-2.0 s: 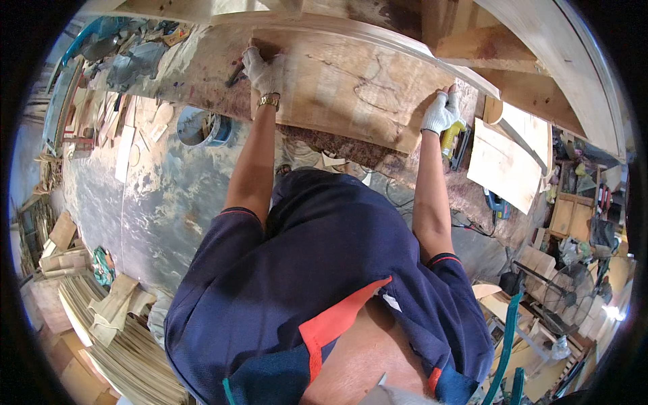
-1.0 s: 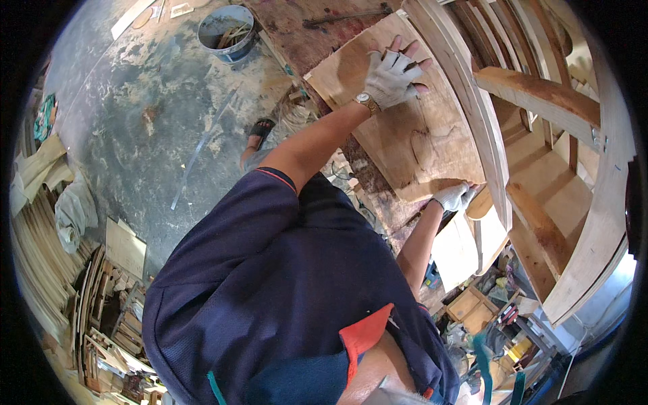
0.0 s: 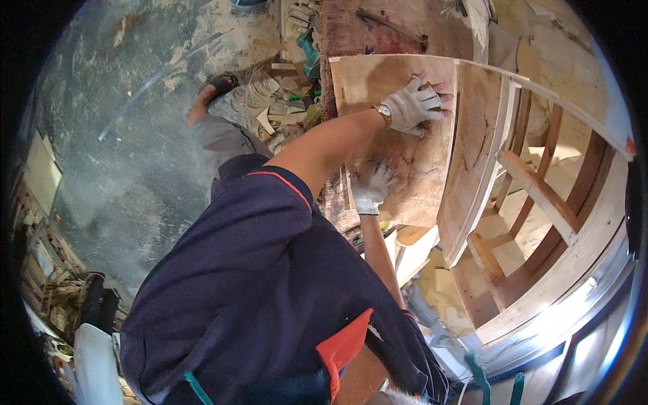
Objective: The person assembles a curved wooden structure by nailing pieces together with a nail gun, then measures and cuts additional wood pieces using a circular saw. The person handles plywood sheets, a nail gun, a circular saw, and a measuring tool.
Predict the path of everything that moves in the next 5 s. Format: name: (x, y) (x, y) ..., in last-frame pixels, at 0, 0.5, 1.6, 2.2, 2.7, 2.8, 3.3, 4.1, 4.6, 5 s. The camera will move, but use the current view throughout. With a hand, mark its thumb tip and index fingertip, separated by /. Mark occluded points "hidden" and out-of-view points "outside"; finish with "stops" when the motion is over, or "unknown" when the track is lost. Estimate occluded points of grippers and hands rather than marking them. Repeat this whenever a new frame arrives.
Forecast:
plywood panel with dark grain marks: (400, 150) (408, 139) (393, 142) (392, 138) (402, 135) (401, 139) (395, 140) (388, 149) stops
left hand: (426, 135)/(449, 115) (432, 137)/(453, 118) (416, 134)/(440, 104) (415, 131)/(445, 99) (417, 122)/(442, 92) (411, 118)/(438, 82) (414, 110)/(417, 59) (416, 99)/(424, 58) (413, 80)/(420, 41) (417, 84)/(424, 44)
right hand: (352, 173)/(371, 155) (358, 184)/(363, 182) (408, 143)/(440, 140) (403, 140)/(432, 136) (404, 155)/(432, 158) (406, 177)/(426, 189) (397, 217)/(404, 219) (402, 211)/(403, 211) (404, 197)/(406, 200) (406, 200)/(407, 202)

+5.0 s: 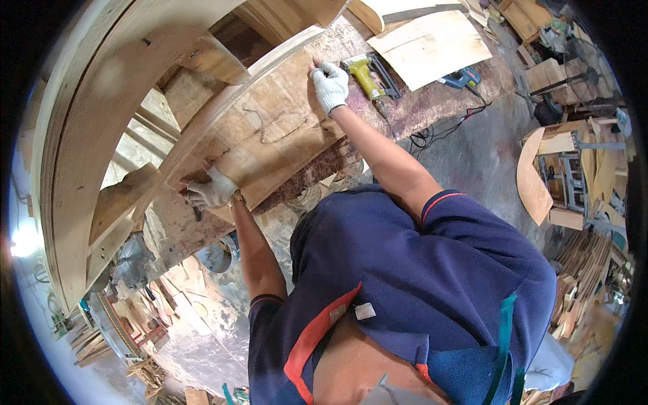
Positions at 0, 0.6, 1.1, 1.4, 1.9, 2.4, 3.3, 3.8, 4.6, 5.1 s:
yellow pneumatic nail gun: (368, 78) (368, 78) (368, 78) (359, 71) (364, 74) (334, 56) (325, 61) (323, 63) (285, 84) (272, 94)
left hand: (203, 161)/(178, 185) (198, 163)/(178, 167) (207, 137)/(171, 162) (211, 136)/(174, 161) (216, 142)/(181, 165) (222, 134)/(180, 159) (227, 132)/(183, 156) (225, 129)/(187, 154) (226, 130)/(190, 151) (226, 128)/(190, 147)
right hand: (309, 68)/(312, 61) (333, 120)/(331, 104) (333, 119)/(336, 106) (357, 95)/(369, 77) (359, 86)/(361, 83) (330, 70)/(330, 57) (328, 74)/(328, 60) (324, 79)/(325, 67) (288, 99)/(300, 90) (283, 109)/(284, 92)

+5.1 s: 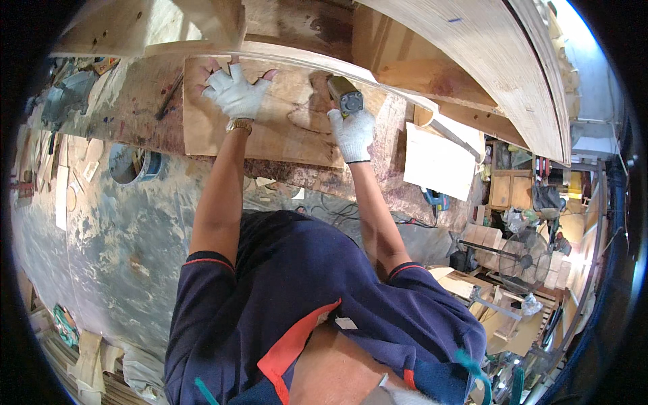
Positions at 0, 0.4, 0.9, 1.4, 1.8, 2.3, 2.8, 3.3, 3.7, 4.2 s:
plywood panel with dark grain marks: (283, 113) (280, 111) (271, 108) (245, 112) stops
yellow pneumatic nail gun: (344, 96) (337, 91) (316, 84) (303, 82) (294, 81) (274, 78) (253, 75) (240, 70) (225, 68) (228, 73)
left hand: (275, 73)/(234, 53) (278, 73)/(238, 52) (269, 72)/(245, 53) (218, 106)/(190, 93) (217, 118)/(206, 108) (217, 117)/(208, 107) (220, 118)/(207, 107) stops
right hand: (330, 111)/(343, 102) (325, 109)/(335, 99) (303, 101)/(315, 94) (290, 97)/(303, 91) (276, 96)/(294, 92) (254, 90)/(275, 88) (235, 87)/(255, 88) (221, 87)/(247, 84) (207, 86)/(230, 80) (218, 91)/(233, 80)

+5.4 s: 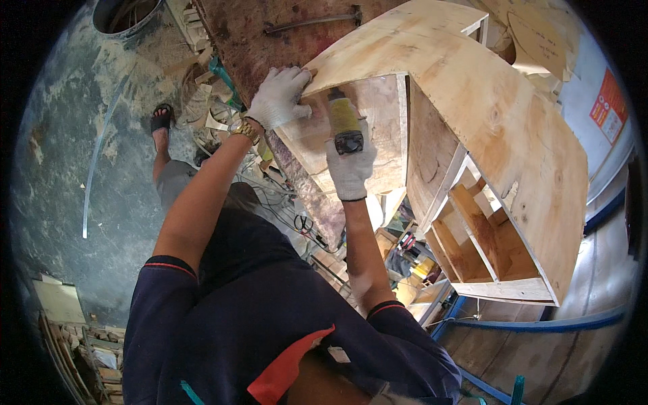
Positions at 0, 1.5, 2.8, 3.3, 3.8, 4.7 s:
yellow pneumatic nail gun: (344, 124) (333, 123) (295, 129) (297, 128) (290, 129) (286, 150)
left hand: (308, 111)/(312, 71) (284, 122)/(259, 136) (277, 119)/(258, 131) (278, 120)/(259, 131) (275, 120)/(259, 127) (229, 142)/(224, 146)
right hand: (330, 138)/(352, 113) (318, 143)/(336, 123) (291, 145)/(309, 114) (289, 144)/(311, 111) (287, 148)/(306, 111) (287, 164)/(301, 134)

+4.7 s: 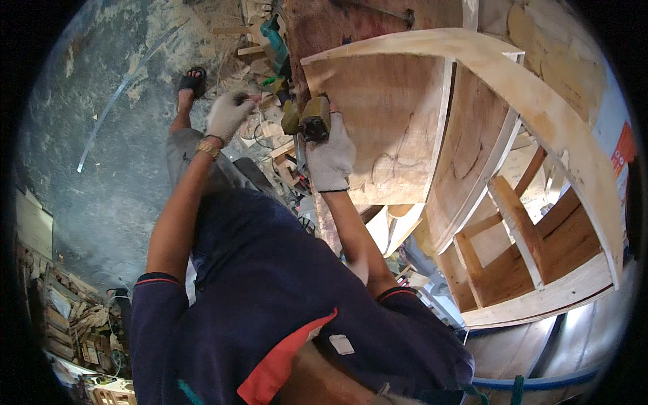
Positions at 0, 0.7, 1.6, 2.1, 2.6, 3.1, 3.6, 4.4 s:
yellow pneumatic nail gun: (314, 118) (318, 150) (312, 198) (336, 151) (359, 152) (355, 116) (352, 179) (400, 195)
left hand: (256, 99)/(249, 106) (189, 120)/(188, 120) (374, 134)/(394, 149) (402, 136)/(407, 152) (403, 130)/(406, 152) (410, 132)/(408, 146) (392, 144)/(400, 154) (365, 115)/(399, 125)
right hand: (310, 135)/(335, 104) (320, 165)/(337, 143) (306, 192)/(314, 199) (339, 144)/(337, 150) (372, 145)/(359, 140) (361, 106)/(352, 111) (361, 172)/(354, 169) (408, 198)/(395, 192)

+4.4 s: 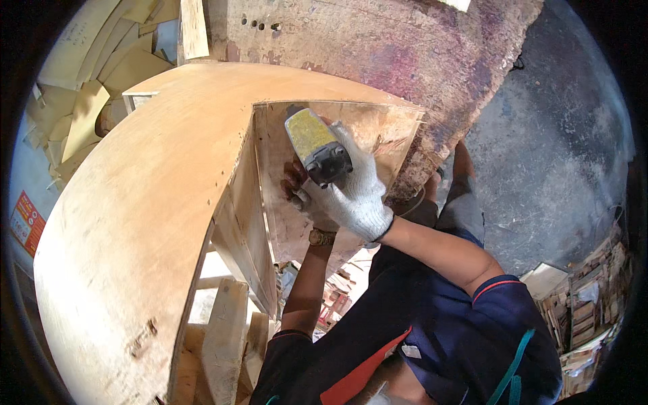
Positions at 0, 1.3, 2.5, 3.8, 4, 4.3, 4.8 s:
yellow pneumatic nail gun: (316, 145) (351, 156) (372, 149) (402, 215) (414, 228) (389, 222) (395, 207)
left hand: (332, 177)/(297, 168) (332, 185)/(305, 172) (339, 180)/(306, 164) (350, 181)/(347, 159) (377, 172)/(380, 157) (384, 169)/(387, 152) (372, 156)/(388, 139)
right hand: (306, 172)/(323, 124) (379, 142)/(349, 126) (347, 178)/(366, 142) (386, 227)/(388, 217) (398, 235)/(396, 229) (377, 234)/(383, 221) (383, 220)/(389, 203)

